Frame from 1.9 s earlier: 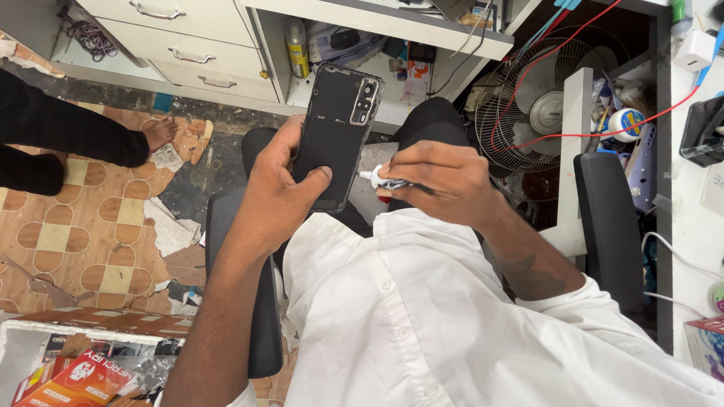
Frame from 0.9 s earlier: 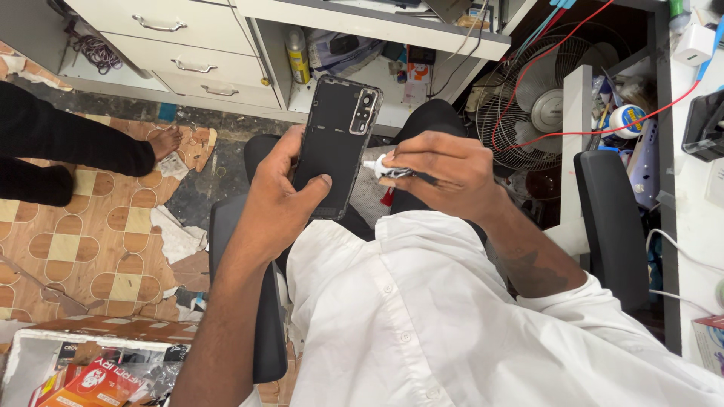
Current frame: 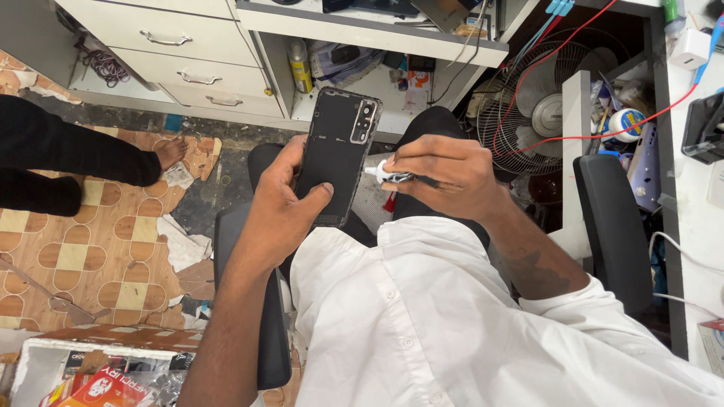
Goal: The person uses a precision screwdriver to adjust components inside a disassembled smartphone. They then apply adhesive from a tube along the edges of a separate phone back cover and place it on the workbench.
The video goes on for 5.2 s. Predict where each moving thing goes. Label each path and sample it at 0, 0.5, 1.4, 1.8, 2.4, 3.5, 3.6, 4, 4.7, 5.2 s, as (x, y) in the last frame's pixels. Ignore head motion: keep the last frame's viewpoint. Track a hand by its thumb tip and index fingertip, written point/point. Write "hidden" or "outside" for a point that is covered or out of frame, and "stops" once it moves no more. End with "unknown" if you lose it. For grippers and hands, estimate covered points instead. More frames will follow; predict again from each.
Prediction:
black and pink adhesive tube with white nozzle: (398, 175) (401, 165) (405, 157) (407, 150) (409, 147) (414, 136) (416, 130) (420, 125) (419, 121) (433, 84)
left hand: (330, 191)/(332, 142) (329, 191)/(331, 141) (328, 192)/(332, 146) (328, 193)/(330, 147) (327, 193)/(329, 147) (328, 194)/(329, 151) (328, 194)/(329, 153) (328, 194)/(331, 153) (329, 196)/(333, 149) (331, 200)/(333, 158)
right hand: (386, 188)/(390, 168) (390, 177)/(394, 156) (396, 168)/(399, 149) (397, 161)/(402, 139) (397, 160)/(404, 138) (402, 148)/(409, 127) (404, 142)/(413, 122) (406, 135)/(417, 118) (406, 132)/(414, 113) (420, 98)/(429, 77)

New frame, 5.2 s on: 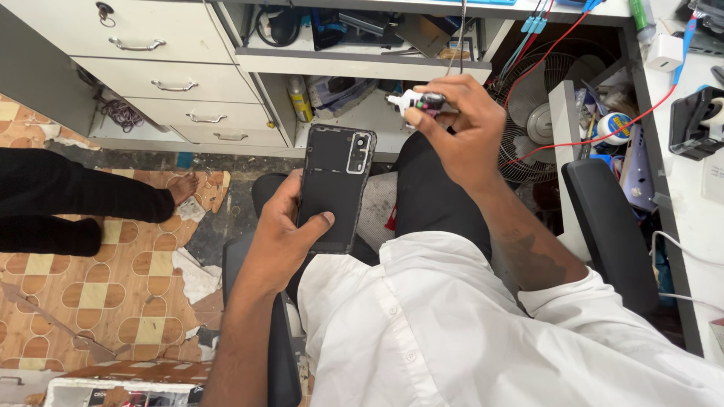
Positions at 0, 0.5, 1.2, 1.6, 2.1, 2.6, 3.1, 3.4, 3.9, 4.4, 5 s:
phone back cover, blue outside and black inside: (335, 188) (300, 169) (273, 146) (235, 102) (296, 100) outside outside outside outside outside outside
black and pink adhesive tube with white nozzle: (421, 102) (377, 42) outside outside stops
left hand: (331, 219)/(331, 178) (311, 194)/(297, 150) (279, 157)/(266, 141) (256, 108)/(240, 101) (211, 144)/(260, 63) outside outside outside outside outside outside
right hand: (409, 116)/(416, 96) (363, 55)/(370, 21) outside (284, 80)/(271, 63) (335, 94)/(334, 70) outside outside outside outside outside outside

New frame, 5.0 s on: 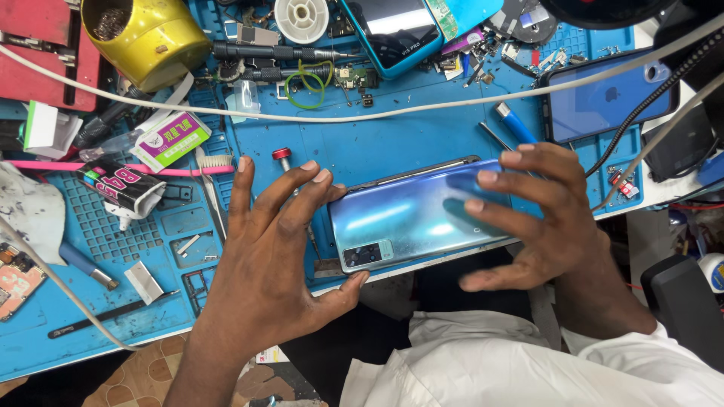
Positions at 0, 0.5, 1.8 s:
right hand: (454, 280)/(468, 204) (436, 259)/(443, 169) (442, 257)/(441, 172)

